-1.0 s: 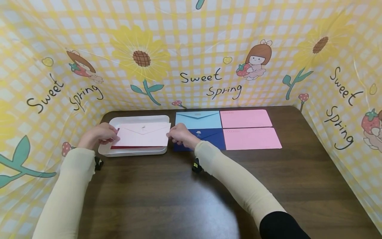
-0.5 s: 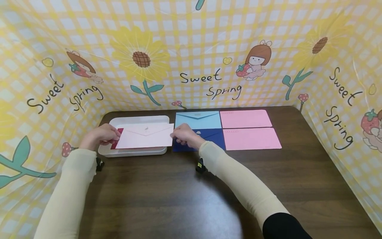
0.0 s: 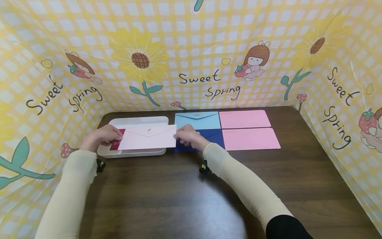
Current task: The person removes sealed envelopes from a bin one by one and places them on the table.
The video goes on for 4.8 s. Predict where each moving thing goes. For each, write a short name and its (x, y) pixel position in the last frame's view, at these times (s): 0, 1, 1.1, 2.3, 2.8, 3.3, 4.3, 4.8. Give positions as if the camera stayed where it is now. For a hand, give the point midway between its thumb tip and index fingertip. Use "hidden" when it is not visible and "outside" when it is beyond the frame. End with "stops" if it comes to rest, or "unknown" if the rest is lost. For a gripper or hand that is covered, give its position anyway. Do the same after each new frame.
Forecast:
pale pink envelope: (149, 137) (154, 137) (155, 137) (164, 139) (168, 141) (174, 145) (182, 151) (188, 154)
right hand: (170, 138) (175, 138) (176, 138) (184, 140) (188, 141) (193, 144) (201, 151) (207, 154)

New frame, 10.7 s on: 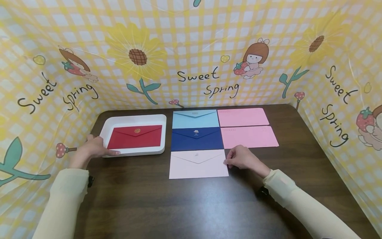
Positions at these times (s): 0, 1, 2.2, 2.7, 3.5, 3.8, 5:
left hand: (105, 150) (105, 149) (103, 148) (102, 142) (108, 133) stops
right hand: (220, 162) (210, 170) (209, 167) (203, 151) (171, 136) (156, 129) (146, 140)

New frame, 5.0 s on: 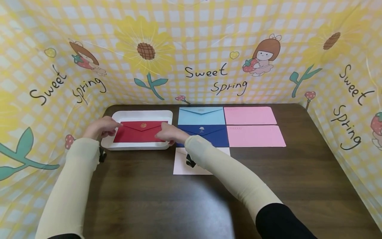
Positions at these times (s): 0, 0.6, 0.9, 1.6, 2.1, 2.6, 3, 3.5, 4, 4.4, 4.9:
right hand: (152, 135) (152, 133) (153, 128) (156, 126) (157, 126) (158, 125) (160, 124) (161, 122) (161, 125) (163, 126) (168, 128)

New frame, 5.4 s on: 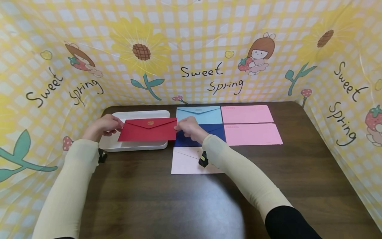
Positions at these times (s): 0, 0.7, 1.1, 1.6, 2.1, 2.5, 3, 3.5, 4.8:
red envelope with gold seal: (149, 129) (155, 130) (161, 131) (166, 133) (170, 136) (173, 137) (179, 139) (189, 141) (205, 149)
left hand: (118, 127) (122, 125) (119, 128) (108, 131) (108, 134) (108, 137) stops
right hand: (169, 127) (176, 128) (181, 128) (185, 130) (190, 133) (192, 133) (199, 135) (209, 138) (224, 145)

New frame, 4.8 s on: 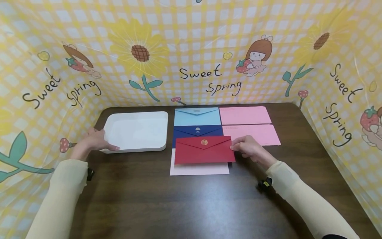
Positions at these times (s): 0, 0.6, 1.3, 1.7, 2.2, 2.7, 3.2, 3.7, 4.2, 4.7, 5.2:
red envelope with gold seal: (204, 150) (212, 154) (227, 157) (236, 159) (244, 159) (251, 159) (256, 159) stops
right hand: (223, 146) (231, 151) (245, 155) (254, 157) (262, 156) (269, 156) (274, 155) (275, 156) (275, 157) (276, 157) (276, 153)

